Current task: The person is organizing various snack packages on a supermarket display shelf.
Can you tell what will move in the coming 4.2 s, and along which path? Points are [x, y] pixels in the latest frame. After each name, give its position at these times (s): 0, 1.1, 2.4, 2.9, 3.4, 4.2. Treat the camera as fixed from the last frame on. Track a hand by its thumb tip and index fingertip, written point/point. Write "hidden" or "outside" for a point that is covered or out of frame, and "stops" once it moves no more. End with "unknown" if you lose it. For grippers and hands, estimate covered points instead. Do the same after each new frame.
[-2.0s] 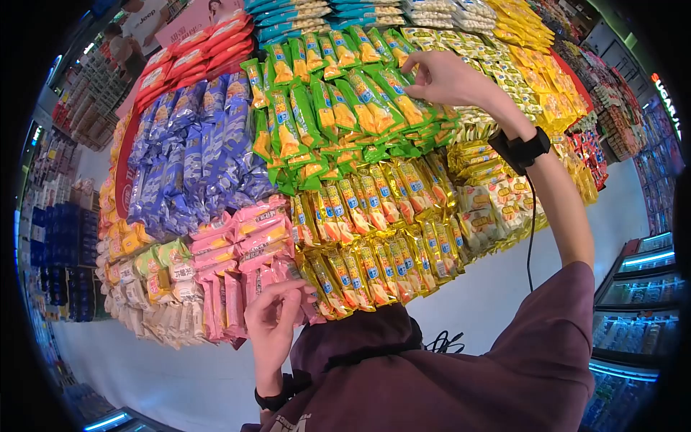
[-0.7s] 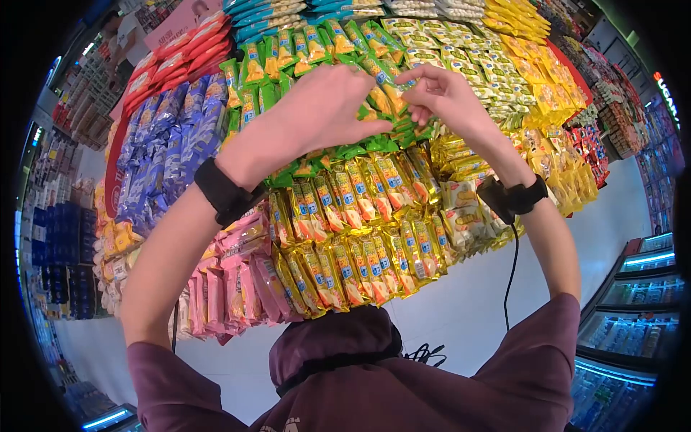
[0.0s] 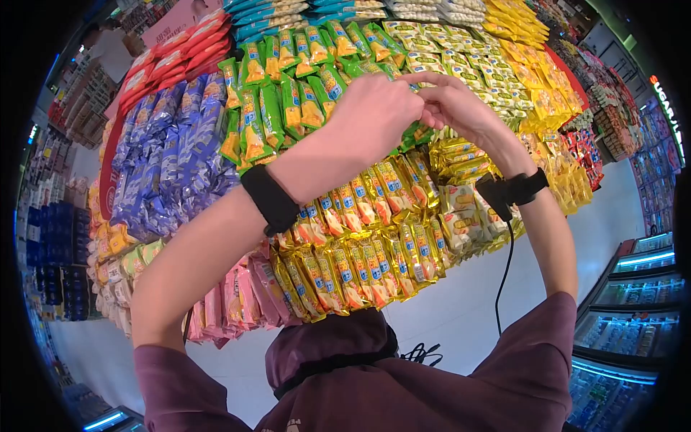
left hand: [391, 120]/[394, 107] [394, 120]/[393, 99] [396, 122]/[388, 90] [395, 119]/[397, 84] [406, 125]/[402, 72] [375, 248]/[371, 203]
right hand: [420, 95]/[402, 84] [411, 83]/[397, 63] [419, 114]/[402, 81] [436, 113]/[409, 78] [408, 128]/[398, 78] [326, 86]/[337, 62]

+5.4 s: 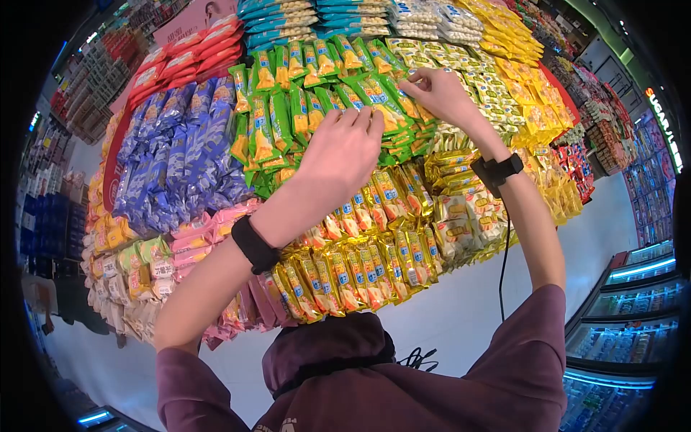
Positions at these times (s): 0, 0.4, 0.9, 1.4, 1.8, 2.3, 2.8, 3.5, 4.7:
yellow potato chip pack: [140, 279] [140, 279] [140, 279] [140, 279] [140, 279] [140, 279] [140, 279] [140, 279] [135, 320]
left hand: [370, 148]/[373, 119] [356, 150]/[368, 139] [350, 152]/[355, 146] [365, 139]/[363, 110] [350, 186]/[345, 144] [269, 321]/[262, 305] [301, 320]/[295, 304] [208, 339]/[199, 323] [113, 333]/[111, 315]
right hand: [400, 88]/[413, 85] [400, 87]/[414, 85] [400, 85]/[412, 83] [382, 99]/[393, 75] [407, 83]/[405, 66] [389, 269]/[385, 245] [322, 331]/[305, 308] [214, 350]/[199, 335] [122, 334]/[102, 320]

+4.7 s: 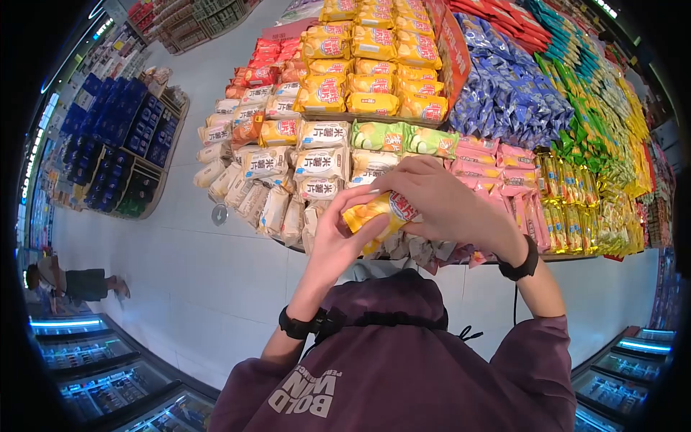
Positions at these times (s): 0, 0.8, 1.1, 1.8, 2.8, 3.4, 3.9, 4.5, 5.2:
yellow potato chip pack: [378, 214] [373, 224] [384, 224] [368, 224] [376, 223] [380, 239] [401, 232] [463, 231] [406, 245]
left hand: [384, 219]/[375, 191] [377, 239]/[377, 210] [384, 252]/[374, 210] [375, 237]/[356, 207] [369, 252]/[353, 208] [375, 265]/[365, 218] [413, 241]/[396, 216] [495, 242]/[475, 226] [411, 256]/[411, 220]
right hand: [406, 224]/[382, 190] [399, 239]/[395, 201] [398, 249]/[403, 206] [380, 255]/[394, 200] [386, 258]/[394, 204] [391, 260]/[395, 223] [425, 256]/[432, 212] [486, 252]/[483, 214] [432, 255]/[424, 211]

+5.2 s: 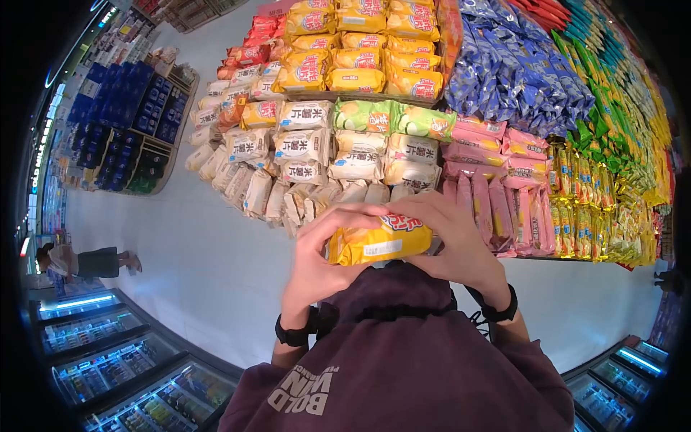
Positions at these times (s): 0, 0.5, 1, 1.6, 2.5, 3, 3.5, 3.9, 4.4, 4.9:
yellow potato chip pack: [380, 240] [281, 228] [269, 223] [274, 232] [372, 49] [407, 40] [405, 50] [405, 40] [413, 42] [413, 42]
left hand: [377, 256]/[374, 218] [269, 241]/[260, 207] [252, 234]/[247, 202] [263, 243]/[258, 210] [297, 188]/[290, 127] [308, 128]/[321, 74] [380, 72]/[400, 45] [311, 84]/[316, 47] [241, 187]/[239, 169] [218, 145]/[215, 132]
right hand: [401, 257]/[390, 208] [277, 244]/[267, 205] [262, 236]/[253, 201] [267, 244]/[260, 208] [391, 48]/[379, 24] [406, 42]/[400, 22] [407, 52]/[407, 49] [402, 41]/[400, 35] [342, 119]/[342, 108] [299, 159]/[293, 140]

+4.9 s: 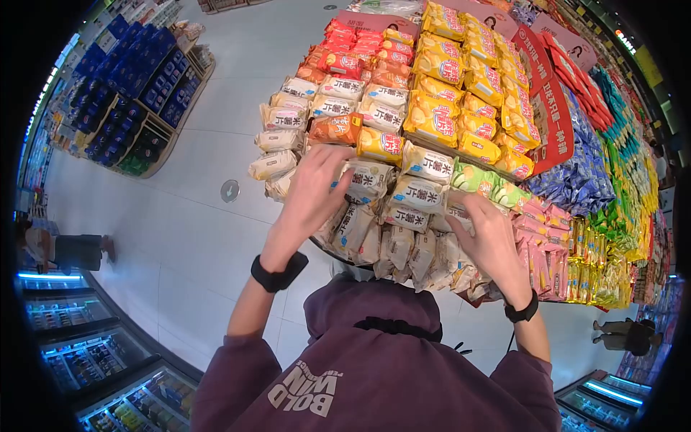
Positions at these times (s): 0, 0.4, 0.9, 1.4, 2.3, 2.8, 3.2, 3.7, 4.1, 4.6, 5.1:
yellow potato chip pack: [380, 145] [387, 146] [381, 135] [373, 208] [452, 198] [487, 213] [508, 216] [507, 212] [521, 215] [522, 249] [518, 245]
left hand: [349, 172]/[352, 156] [375, 157]/[385, 133] [365, 144]/[383, 117] [362, 226]/[373, 185] [396, 208]/[399, 197] [444, 225]/[444, 226] [462, 238]/[464, 240] [474, 247]/[478, 241] [481, 244]/[475, 211] [503, 264]/[517, 232] [510, 251]/[501, 226]
right hand: [456, 220]/[458, 202] [439, 254]/[445, 240] [430, 238]/[436, 224] [375, 220]/[397, 178] [486, 170]/[486, 178] [510, 190]/[510, 197] [532, 181]/[527, 187] [531, 176]/[528, 181] [546, 193]/[540, 195] [521, 264]/[533, 227] [523, 268]/[543, 225]

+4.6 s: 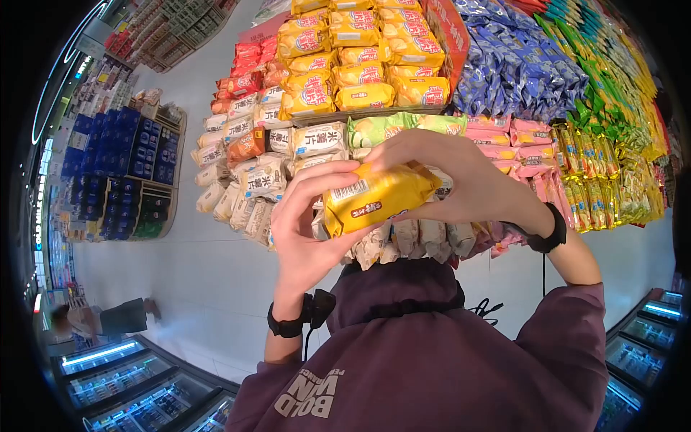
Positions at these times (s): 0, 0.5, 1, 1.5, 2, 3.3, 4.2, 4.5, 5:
yellow potato chip pack: [380, 197] [369, 194] [376, 192] [367, 198] [359, 200] [368, 206] [320, 112] [343, 45] [349, 50]
left hand: [375, 222]/[355, 179] [373, 203]/[353, 178] [386, 235]/[358, 171] [374, 230]/[353, 176] [362, 231]/[337, 171] [364, 224]/[358, 194] [295, 215]/[257, 160] [279, 201]/[263, 158] [309, 108]/[304, 68]
right hand: [398, 215]/[383, 162] [397, 220]/[383, 154] [385, 190]/[389, 174] [375, 184]/[376, 189] [380, 219]/[362, 170] [375, 213]/[375, 197] [341, 125]/[312, 92] [348, 59]/[335, 32] [366, 59]/[353, 39]

